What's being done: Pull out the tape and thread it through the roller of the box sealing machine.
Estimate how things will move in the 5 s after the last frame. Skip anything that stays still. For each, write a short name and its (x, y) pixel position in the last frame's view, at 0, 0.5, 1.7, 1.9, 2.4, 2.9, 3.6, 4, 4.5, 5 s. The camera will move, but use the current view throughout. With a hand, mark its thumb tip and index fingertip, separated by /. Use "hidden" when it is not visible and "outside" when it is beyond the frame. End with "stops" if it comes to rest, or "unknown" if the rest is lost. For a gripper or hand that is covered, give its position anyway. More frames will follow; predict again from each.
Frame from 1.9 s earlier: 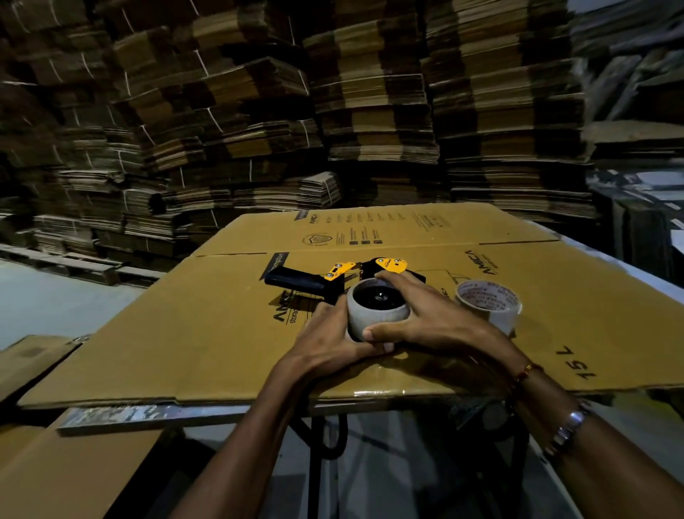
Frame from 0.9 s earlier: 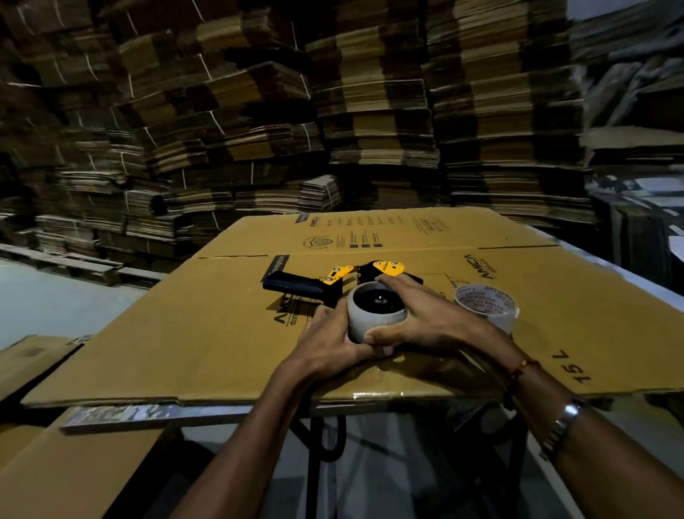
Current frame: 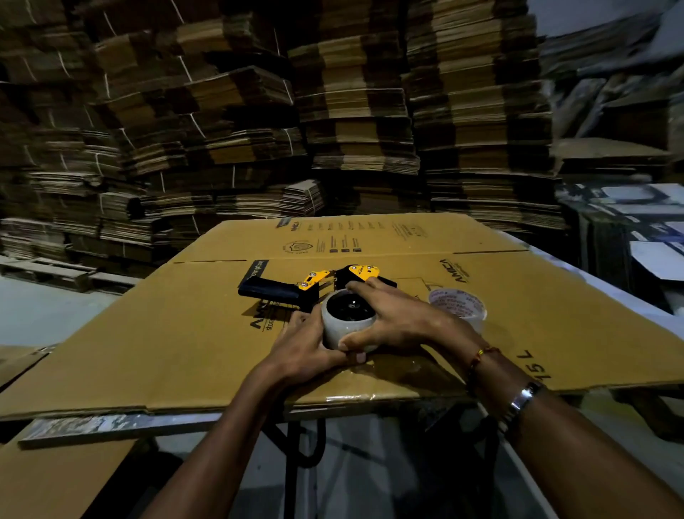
left hand: (365, 357)/(341, 296) (365, 359)/(340, 299) (351, 364)/(341, 299) (342, 362)/(339, 299) (359, 340)/(339, 289) (376, 349)/(333, 282) (366, 345)/(328, 285) stops
right hand: (339, 342)/(344, 280) (338, 345)/(343, 282) (343, 350)/(343, 282) (339, 345)/(348, 282) (360, 328)/(374, 287) (365, 338)/(371, 304) (371, 338)/(380, 322) (368, 332)/(379, 320) stops

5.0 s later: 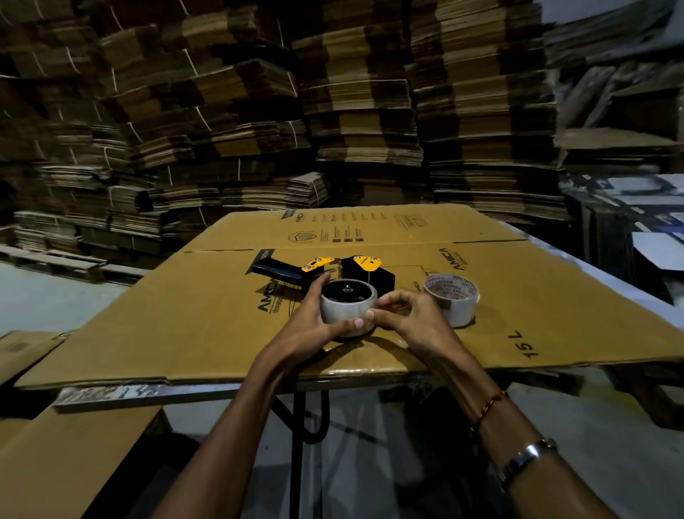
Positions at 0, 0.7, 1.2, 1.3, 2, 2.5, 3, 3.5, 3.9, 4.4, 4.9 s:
left hand: (362, 324)/(332, 271) (363, 324)/(331, 271) (358, 326)/(331, 271) (358, 326)/(330, 270) (360, 321)/(337, 285) (329, 318)/(333, 279) (336, 319)/(325, 316) (327, 319)/(324, 314) (328, 317)/(322, 315) (324, 312)/(319, 317) (336, 321)/(321, 318)
right hand: (366, 314)/(375, 304) (366, 313)/(376, 300) (367, 312)/(371, 315) (376, 303)/(376, 298) (363, 315)/(348, 296) stops

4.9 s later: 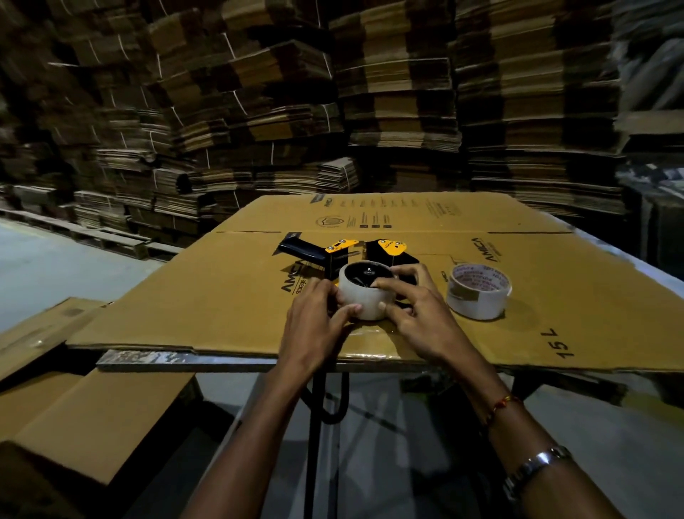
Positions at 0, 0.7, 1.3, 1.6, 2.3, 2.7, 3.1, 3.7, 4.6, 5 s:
black and yellow tape dispenser: (351, 257) (351, 256) (350, 256) (351, 254) (350, 253) (350, 252) (349, 253) (350, 253) (351, 280) (369, 290)
full roll of clear tape: (366, 288) (366, 287) (365, 287) (365, 287) (366, 286) (365, 286) (364, 287) (365, 287) (389, 277) (385, 268)
left hand: (357, 305)/(342, 302) (348, 299)/(346, 302) (338, 305)/(340, 306) (347, 297)/(344, 294) (348, 285)/(347, 284) (336, 288)/(338, 290) (347, 300)/(343, 300) (321, 290)/(330, 284) (353, 298)/(340, 283) (413, 325)/(402, 300)
right hand: (383, 302)/(372, 284) (367, 305)/(370, 284) (372, 304)/(368, 285) (371, 303)/(369, 285) (372, 303)/(369, 285) (372, 302)/(369, 287) (371, 303)/(369, 287) (373, 302)/(371, 288) (384, 286)/(388, 269) (392, 278)/(388, 270)

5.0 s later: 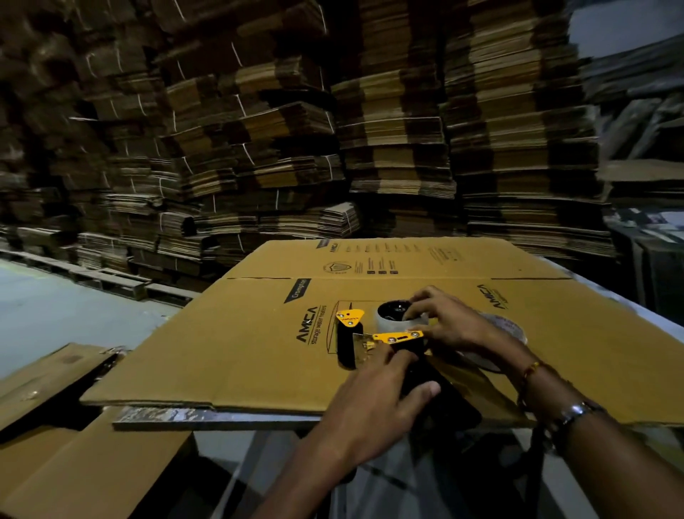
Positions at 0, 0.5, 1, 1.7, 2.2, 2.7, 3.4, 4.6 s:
black and yellow tape dispenser: (387, 342) (377, 347) (380, 353) (399, 351) (395, 348) (396, 350) (404, 351) (405, 357)
full roll of clear tape: (400, 319) (399, 313) (393, 313) (376, 318) (375, 318) (379, 319) (382, 320) (379, 325)
left hand: (437, 381)/(422, 353) (382, 302)/(385, 291) (369, 311)/(377, 307) (371, 317)/(368, 326) (372, 319)/(369, 324) (367, 318)/(361, 301) (365, 318)/(363, 305) (400, 398)/(391, 400)
right hand: (407, 329)/(402, 321) (361, 342)/(365, 330) (364, 355)/(367, 353) (394, 319)/(397, 316) (395, 333)/(401, 328) (399, 351)/(401, 332) (408, 398)/(426, 417) (405, 402)/(416, 420)

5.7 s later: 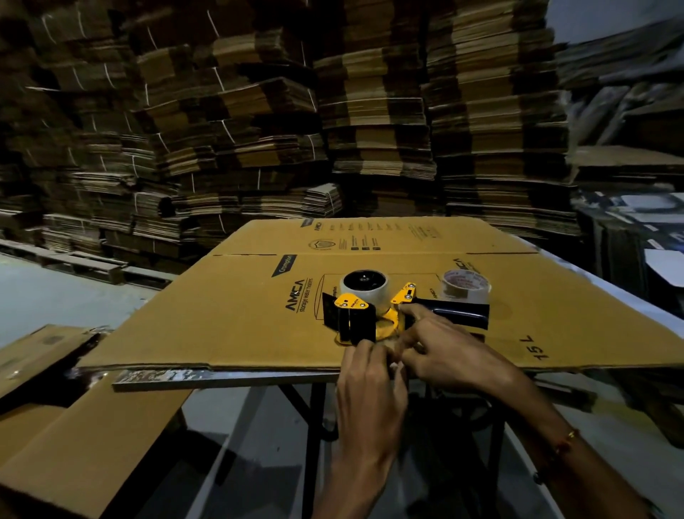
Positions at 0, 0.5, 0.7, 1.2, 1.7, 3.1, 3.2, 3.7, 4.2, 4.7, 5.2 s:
left hand: (403, 370)/(398, 362) (391, 359)/(394, 364) (382, 353)/(383, 361) (355, 359)/(352, 367) (364, 360)/(361, 371) (322, 325)/(319, 333) (321, 331)/(318, 340) (361, 369)/(358, 377) (321, 337)/(319, 346) (320, 321)/(321, 327) (320, 318)/(321, 323)
right hand: (397, 347)/(404, 369) (402, 348)/(391, 367) (421, 326)/(407, 333) (421, 316)/(412, 272) (423, 310)/(409, 273) (419, 306)/(411, 274) (420, 304)/(411, 275) (422, 309)/(408, 270) (425, 305)/(411, 274) (418, 307)/(410, 277) (403, 327)/(393, 276)

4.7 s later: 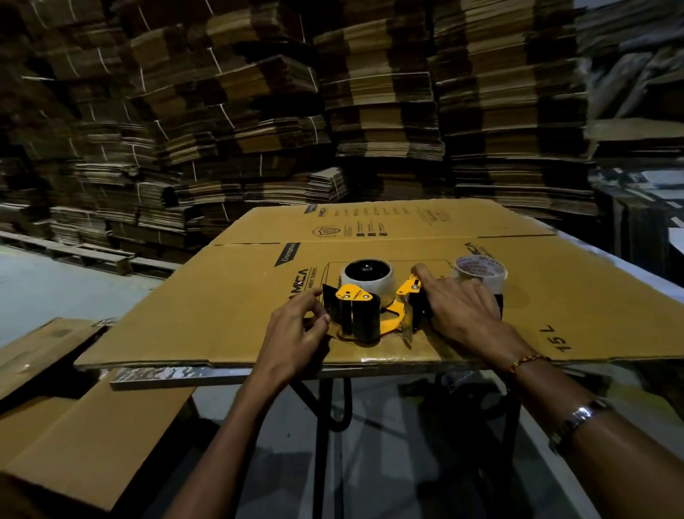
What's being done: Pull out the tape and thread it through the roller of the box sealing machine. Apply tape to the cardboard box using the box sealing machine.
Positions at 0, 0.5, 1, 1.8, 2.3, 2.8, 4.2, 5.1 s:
black and yellow tape dispenser: (389, 305) (387, 305) (385, 306) (369, 271) (364, 237) (379, 230) (346, 217) (338, 223)
left hand: (325, 313)/(325, 320) (324, 310)/(325, 316) (325, 312)/(323, 317) (324, 251)/(322, 257) (324, 208)/(325, 209) (322, 191)/(328, 215) (327, 185)/(334, 192) (328, 168)/(345, 193)
right hand: (429, 297)/(420, 265) (413, 318)/(402, 264) (392, 316)/(401, 270) (388, 293)/(396, 270) (380, 257)/(384, 245) (391, 235)/(393, 255) (326, 234)/(341, 259) (303, 226)/(331, 277)

